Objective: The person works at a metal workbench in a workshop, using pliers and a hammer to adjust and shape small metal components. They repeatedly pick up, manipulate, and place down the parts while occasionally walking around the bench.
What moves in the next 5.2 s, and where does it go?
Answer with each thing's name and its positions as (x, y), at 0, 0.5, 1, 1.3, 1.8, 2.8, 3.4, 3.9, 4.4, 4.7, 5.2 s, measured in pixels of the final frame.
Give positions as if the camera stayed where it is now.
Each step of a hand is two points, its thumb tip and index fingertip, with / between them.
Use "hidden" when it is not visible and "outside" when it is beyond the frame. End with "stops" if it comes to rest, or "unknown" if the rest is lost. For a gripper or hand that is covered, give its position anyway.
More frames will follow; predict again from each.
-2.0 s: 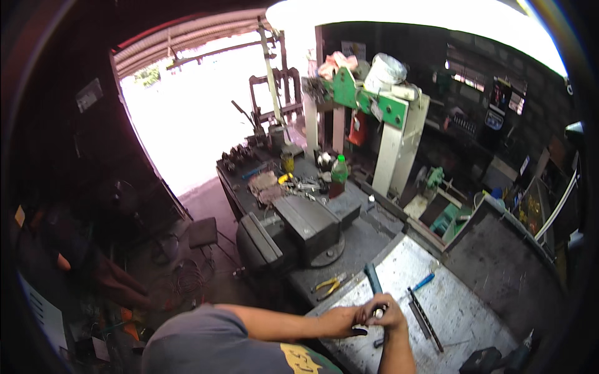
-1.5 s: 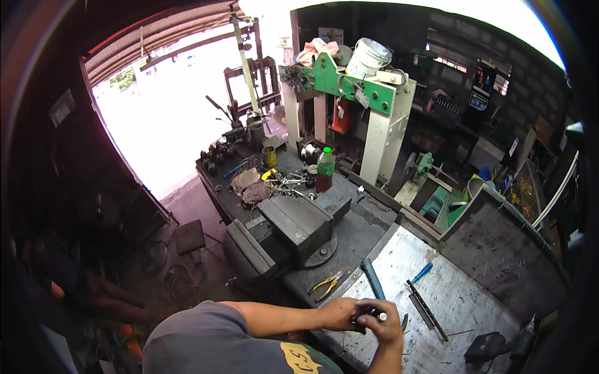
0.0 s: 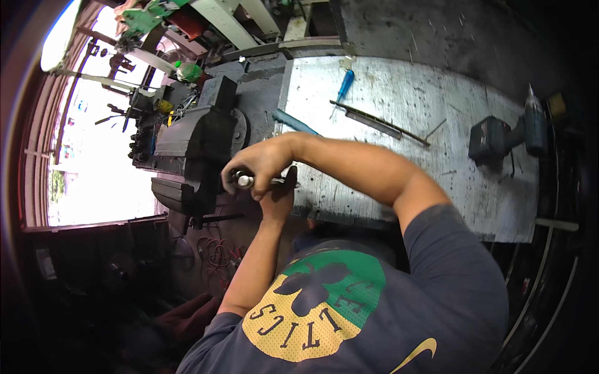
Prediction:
metal locking pliers: (265, 181) (264, 184) (258, 180) (267, 174) (262, 160) (258, 179) (340, 175) (366, 210) (336, 300) (313, 312) (285, 316)
left hand: (290, 175)/(277, 166) (289, 192)/(282, 179) (280, 181)/(273, 167) (288, 180)/(277, 166) (281, 170)/(280, 158) (296, 182)/(303, 165) (301, 193)/(301, 177) (304, 188)/(305, 183) (302, 183)/(304, 176) (302, 194)/(302, 177) (268, 237)/(276, 230)
right hand: (255, 198)/(231, 191) (249, 213)/(247, 205) (257, 205)/(244, 202) (248, 184)/(260, 160) (243, 175)/(258, 142) (250, 195)/(248, 178) (339, 168)/(337, 164) (351, 206)/(354, 207) (328, 299)/(334, 304) (307, 308)/(309, 310) (281, 314)/(279, 316)

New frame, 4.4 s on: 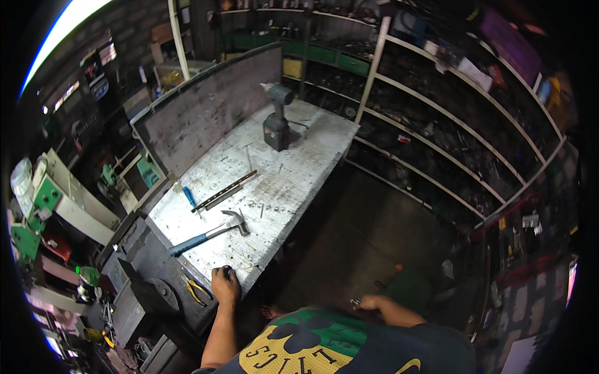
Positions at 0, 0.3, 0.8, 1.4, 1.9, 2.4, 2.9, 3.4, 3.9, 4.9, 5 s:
metal locking pliers: (357, 303) (369, 333) (368, 360) outside outside outside outside hidden hidden (524, 336) (527, 337)
left hand: (232, 272)/(227, 269) (240, 280)/(227, 270) (269, 343)/(266, 335) (255, 344)/(250, 339) (294, 354)/(290, 349) (325, 355)/(321, 350) (303, 365)/(301, 361) (323, 354)/(317, 349) outside unknown
right hand: (353, 309)/(362, 307) (361, 337)/(366, 337) (363, 364)/(366, 367) outside outside outside outside outside (402, 356)/(405, 353) (511, 345)/(513, 339) (517, 344)/(516, 338)

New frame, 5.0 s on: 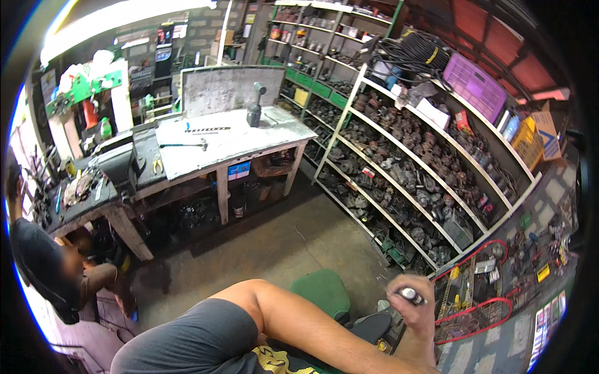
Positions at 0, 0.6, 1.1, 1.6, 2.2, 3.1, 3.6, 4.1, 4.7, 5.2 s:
metal locking pliers: (412, 296) hidden hidden (253, 324) (245, 343) (241, 351) (236, 346) (247, 350) (267, 339) (282, 329)
small dark metal component: hidden hidden hidden (157, 337) (151, 338) (141, 339) (143, 335) (146, 332) (166, 337) (177, 344)
left hand: outside (343, 341)/(356, 325) (155, 361)/(153, 363) (164, 340)/(162, 340) (151, 364)/(148, 367) (146, 339)/(142, 339) (144, 343)/(140, 341) (152, 334)/(149, 334) (171, 337)/(166, 336) (183, 344)/(178, 345)
right hand: (385, 294)/(387, 288) (294, 333)/(296, 332) (300, 348)/(304, 349) (246, 328)/(256, 331) (236, 347)/(246, 348) (232, 353)/(244, 357) (227, 346)/(237, 348) (239, 352)/(249, 354) (262, 344)/(272, 346) (274, 333)/(282, 337)

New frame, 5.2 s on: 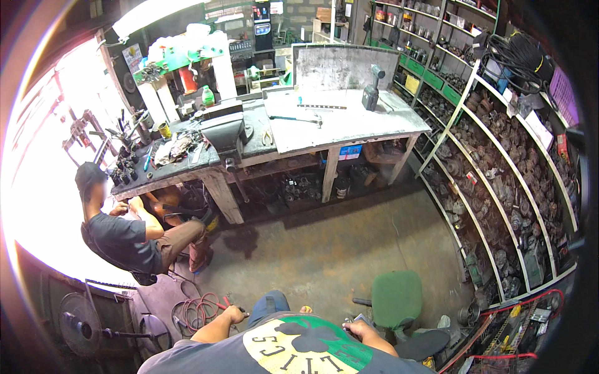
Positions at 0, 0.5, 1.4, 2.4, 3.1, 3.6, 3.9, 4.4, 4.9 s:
metal locking pliers: (350, 324) (354, 302) (360, 261) (370, 249) (374, 207) (371, 255) (374, 243) (377, 225) (383, 138)
small dark metal component: (243, 313) (248, 302) hidden hidden hidden hidden hidden hidden (262, 160)
left hand: (250, 315)/(243, 314) (256, 303)/(248, 304) (268, 154)/(273, 158) (253, 155)/(259, 163) (259, 154)/(258, 167) (266, 157)/(262, 169) (270, 155)/(269, 167) (267, 158)/(264, 170) (268, 157)/(259, 159)
right hand: (341, 325)/(347, 331) (344, 320)/(347, 327) (357, 256)/(360, 266) (366, 245)/(366, 253) (370, 206)/(373, 214) (366, 254)/(368, 260) (368, 259)/(367, 264) (374, 227)/(378, 232) (379, 139)/(381, 141)

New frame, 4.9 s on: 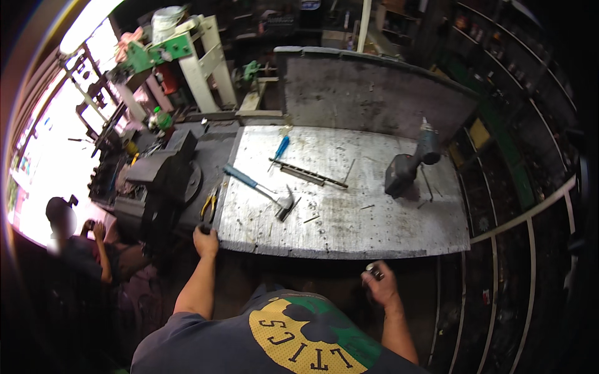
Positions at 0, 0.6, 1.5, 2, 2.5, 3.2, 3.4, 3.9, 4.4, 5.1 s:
metal locking pliers: (373, 272) (312, 213) (226, 192) (223, 192) (234, 201) (235, 199) (232, 198) (233, 201) (235, 198) (219, 204)
small dark metal component: (205, 229) (235, 227) (243, 228) (245, 227) hidden hidden hidden hidden hidden hidden
left hand: (212, 228)/(203, 226) (240, 229)/(237, 220) (247, 233)/(249, 220) (248, 232)/(251, 221) (252, 223)/(254, 196) (257, 217)/(252, 201) (252, 213)/(249, 200) (247, 221)/(246, 199) (247, 211)/(240, 203) (235, 224)/(235, 210)
right hand: (365, 274)/(369, 273) (320, 202)/(320, 202) (235, 195)/(244, 176) (227, 200)/(242, 177) (229, 211)/(240, 179) (225, 210)/(228, 188) (224, 207)/(225, 192) (223, 205)/(225, 192) (222, 200)/(227, 189) (205, 213)/(205, 207)

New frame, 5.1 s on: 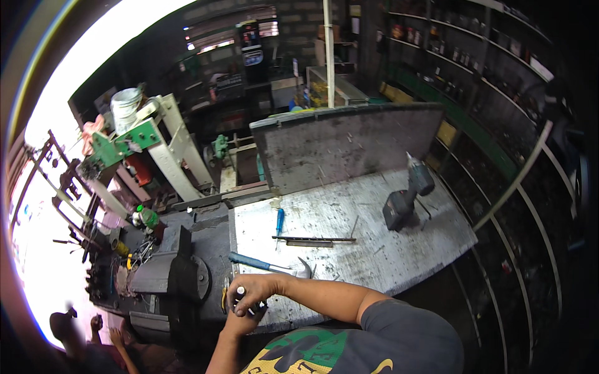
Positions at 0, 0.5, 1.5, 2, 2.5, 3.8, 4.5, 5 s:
metal locking pliers: (247, 300) (240, 303) (240, 283) (245, 290) (260, 293) (253, 290) (256, 301) (248, 295)
left hand: (263, 309)/(258, 296) (260, 307)/(254, 296) (262, 300)/(254, 287) (257, 307)/(253, 294) (270, 308)/(258, 292) (274, 311)/(263, 293) (279, 300)/(266, 287) (277, 295)/(265, 282)
right hand: (238, 313)/(233, 307) (239, 314)/(226, 294) (235, 296)/(229, 273) (236, 308)/(234, 282) (259, 298)/(255, 286) (263, 295)/(260, 267) (256, 317)/(249, 280) (255, 308)/(240, 275)

